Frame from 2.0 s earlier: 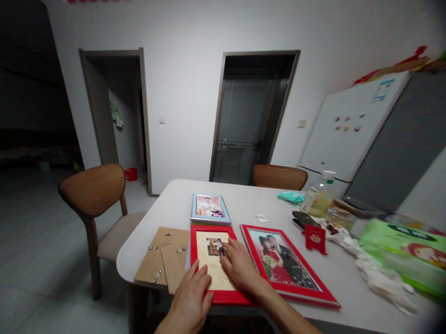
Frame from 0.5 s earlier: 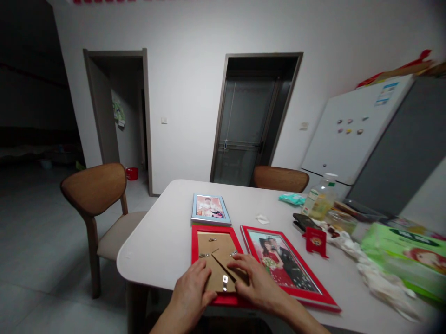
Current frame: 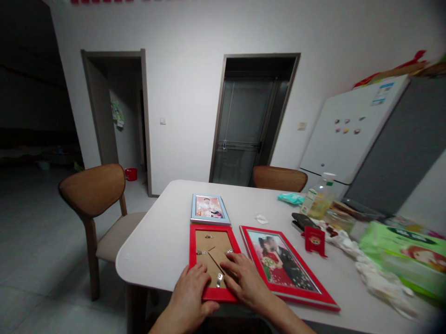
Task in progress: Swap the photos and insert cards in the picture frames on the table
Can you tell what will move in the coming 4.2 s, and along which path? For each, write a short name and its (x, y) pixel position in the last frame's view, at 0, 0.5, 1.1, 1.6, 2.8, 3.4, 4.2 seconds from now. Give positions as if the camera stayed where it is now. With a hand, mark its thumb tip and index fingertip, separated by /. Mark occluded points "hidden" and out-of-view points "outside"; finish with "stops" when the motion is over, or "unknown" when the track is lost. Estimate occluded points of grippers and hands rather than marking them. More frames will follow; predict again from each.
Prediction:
left hand: (215, 307)/(212, 281) (213, 306)/(211, 280) (210, 304)/(210, 274) (210, 303)/(207, 269) (207, 308)/(208, 273) (206, 310)/(208, 276) (206, 314)/(205, 278)
right hand: (227, 276)/(220, 267) (220, 290)/(214, 293) (225, 292)/(222, 295) (232, 255)/(233, 259) (198, 254)/(199, 257) (198, 252)/(198, 255) (210, 235)/(213, 237)

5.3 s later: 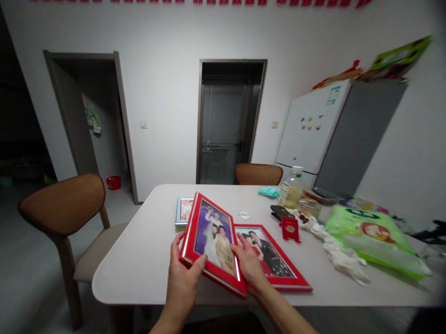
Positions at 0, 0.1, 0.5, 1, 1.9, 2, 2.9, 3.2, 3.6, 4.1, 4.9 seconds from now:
red picture frame: (214, 241) (230, 241) (260, 251) stops
light blue picture frame: (185, 211) (185, 211) (185, 211) (185, 211) (188, 231) (188, 232) (195, 263) (194, 268) (190, 266) (183, 269) (183, 269)
left hand: (209, 256)/(192, 237) (220, 260)/(203, 237) (254, 286)/(244, 255) (205, 257)/(200, 244) (181, 243)/(179, 240) (177, 243)/(174, 239) (208, 298)/(217, 286) (215, 306)/(223, 301) (191, 312)/(194, 298) (191, 311)/(196, 299) (187, 310)/(189, 301)

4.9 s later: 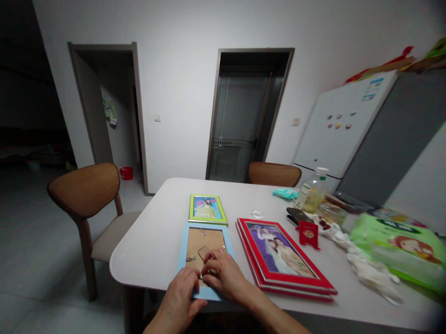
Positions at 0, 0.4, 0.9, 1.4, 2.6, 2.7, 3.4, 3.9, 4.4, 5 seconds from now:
smaller brown backing board: (208, 253) (208, 253) (208, 253) (208, 253) (209, 252) (209, 250) (214, 262) (203, 254) (175, 251) (175, 253)
left hand: (198, 300)/(201, 292) (198, 300)/(199, 296) (200, 302)/(205, 291) (202, 301)/(205, 291) (196, 282)/(195, 260) (195, 278)/(193, 255) (199, 285)/(199, 258) (184, 253)/(178, 236) (158, 253)/(158, 241) (177, 265)/(179, 249)
right hand: (206, 278)/(203, 275) (191, 259)/(190, 261) (203, 238)/(205, 238) (201, 239)/(200, 239) (218, 258)/(212, 246) (221, 252)/(213, 241) (219, 263)/(209, 246) (207, 251)/(199, 241) (216, 264)/(213, 257) (218, 273)/(215, 256)

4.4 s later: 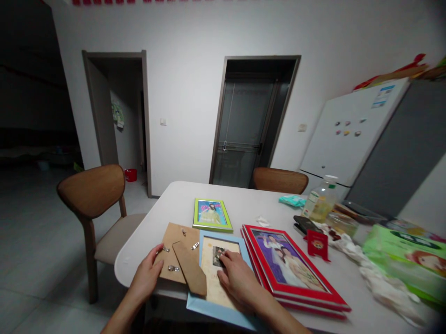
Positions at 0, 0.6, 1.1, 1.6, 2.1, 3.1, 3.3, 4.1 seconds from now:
light blue picture frame: (223, 276) (223, 276) (223, 276) (218, 276) (219, 269) (215, 270) (216, 269) (218, 272)
smaller brown backing board: (180, 256) (180, 258) (167, 256) (162, 256) stops
photo with cream insert card: (220, 270) (220, 270) (220, 270) (220, 270) (218, 265) (213, 261) (209, 257) (178, 265)
left hand: (162, 257)/(162, 244) (181, 270)/(183, 254) (180, 272)/(183, 254) (215, 305)/(213, 282) (211, 293)/(209, 264) (231, 306)/(219, 260) (210, 285)/(214, 257) (165, 265)/(158, 256)
right hand: (221, 271)/(218, 264) (223, 280)/(219, 262) (225, 281)/(218, 268) (235, 268)/(229, 255) (236, 253)/(237, 237) (229, 251)/(224, 245) (228, 250)/(226, 245) (236, 262)/(234, 249)

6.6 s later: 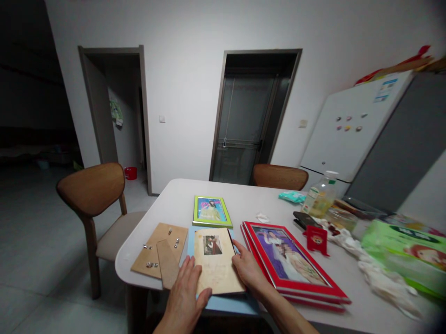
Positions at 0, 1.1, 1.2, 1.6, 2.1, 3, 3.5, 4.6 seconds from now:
smaller brown backing board: (161, 252) (161, 252) (161, 252) (161, 252) (162, 254) (162, 253) (165, 241) (215, 263)
left hand: (205, 288)/(201, 269) (209, 286)/(210, 284) (208, 286)/(210, 284) (205, 287)/(208, 285) (163, 282)/(162, 257) (159, 286)/(167, 260) (162, 257)/(162, 238) (216, 312)/(213, 276)
right hand: (235, 257)/(229, 240) (221, 258)/(222, 258) (216, 259)/(215, 248) (213, 258)/(216, 247) (173, 270)/(175, 250) (172, 267)/(174, 238) (183, 262)/(177, 232) (242, 278)/(229, 261)

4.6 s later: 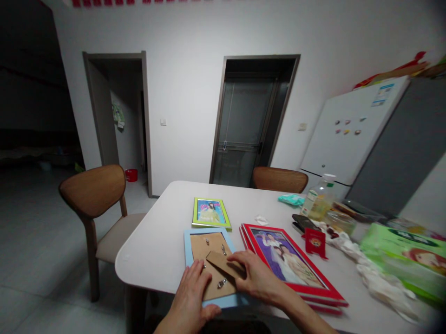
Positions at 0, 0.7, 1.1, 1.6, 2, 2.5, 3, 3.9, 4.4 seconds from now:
light blue picture frame: (214, 266) (207, 259) (209, 262) stops
smaller brown backing board: (213, 264) (207, 257) (209, 260) stops
left hand: (214, 313)/(211, 277) (196, 309)/(210, 290) (191, 307)/(203, 289) (198, 300)/(206, 274) (199, 303)/(201, 280) (200, 301)/(201, 275) (198, 307)/(201, 274) (199, 310)/(202, 284) (198, 309)/(202, 280)
right hand: (240, 279)/(227, 262) (227, 273)/(216, 261) (223, 284)/(214, 267) (223, 256)/(217, 255) (225, 254)/(220, 255) (225, 255)/(222, 260) (219, 251)/(215, 249) (209, 239)/(209, 232) (206, 241)/(205, 241)

